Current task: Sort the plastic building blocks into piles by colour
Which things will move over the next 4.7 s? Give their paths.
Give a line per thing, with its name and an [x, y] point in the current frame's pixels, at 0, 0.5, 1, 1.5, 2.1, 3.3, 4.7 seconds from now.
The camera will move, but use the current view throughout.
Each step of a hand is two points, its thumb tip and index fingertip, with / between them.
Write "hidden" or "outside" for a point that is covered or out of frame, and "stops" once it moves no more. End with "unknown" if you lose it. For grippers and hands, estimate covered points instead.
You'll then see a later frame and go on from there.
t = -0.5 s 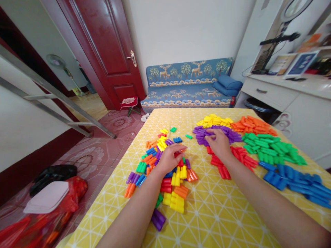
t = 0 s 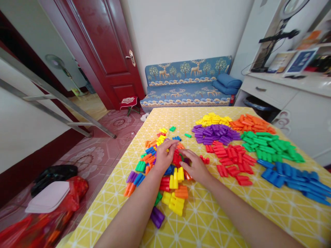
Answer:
red block: [177, 158] [181, 157] [225, 153] hidden hidden hidden hidden
right hand: [181, 162]/[176, 152] [181, 161]/[178, 154] [227, 148]/[225, 149] [220, 151]/[217, 148] [211, 155]/[205, 154] [190, 149]/[189, 148] [187, 148]/[189, 145]

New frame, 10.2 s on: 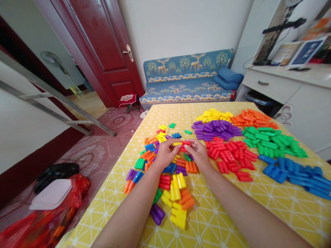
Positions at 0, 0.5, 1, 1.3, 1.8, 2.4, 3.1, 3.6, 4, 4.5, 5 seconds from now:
red block: [185, 146] [186, 145] [219, 137] hidden hidden hidden hidden hidden hidden hidden hidden
orange block: hidden hidden hidden hidden hidden hidden [182, 155] [178, 159] [181, 148] [184, 147] [184, 146]
right hand: [184, 146]/[186, 142] [187, 145]/[189, 143] [222, 134]/[221, 133] [232, 137]/[229, 133] [182, 159]/[173, 146] [180, 164]/[177, 154] [184, 156]/[183, 151] [178, 162]/[175, 152] [180, 153]/[178, 151] stops

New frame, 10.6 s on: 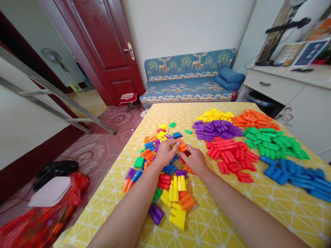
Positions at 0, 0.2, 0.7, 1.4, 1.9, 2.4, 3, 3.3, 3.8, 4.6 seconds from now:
orange block: [183, 147] [183, 147] [184, 147] [184, 144] [208, 131] [260, 115] hidden hidden hidden hidden
heap of mixed-colour blocks: [161, 172] [161, 172] [161, 172] [161, 172] [161, 172] [161, 172] [161, 172] [161, 172] [165, 173] [171, 171]
left hand: [179, 143]/[182, 146] [179, 144]/[182, 146] [182, 144]/[184, 145] [182, 145]/[184, 143] [180, 145]/[182, 144] [180, 145]/[183, 144] [176, 139]/[181, 139] [166, 137]/[175, 136] [149, 127]/[151, 125] [157, 123]/[164, 125]
right hand: [180, 153]/[179, 149] [180, 152]/[179, 149] [180, 152]/[179, 149] [187, 146]/[186, 142] [210, 130]/[212, 128] [265, 105]/[265, 111] [200, 141]/[199, 134] [178, 159]/[179, 144] [181, 152]/[181, 145] [183, 149]/[183, 141]

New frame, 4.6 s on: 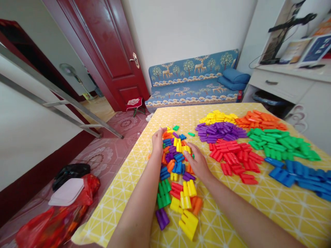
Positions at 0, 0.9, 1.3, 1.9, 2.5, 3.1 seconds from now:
left hand: [160, 127]/[167, 129] [174, 165]/[171, 148] [178, 149]/[180, 141] [182, 156]/[185, 149] [180, 150]/[181, 150] [185, 156]/[183, 151]
right hand: [185, 151]/[186, 143] [185, 152]/[184, 146] [187, 156]/[187, 145] [189, 153]/[187, 141] [189, 149]/[190, 148] [191, 148]/[191, 148]

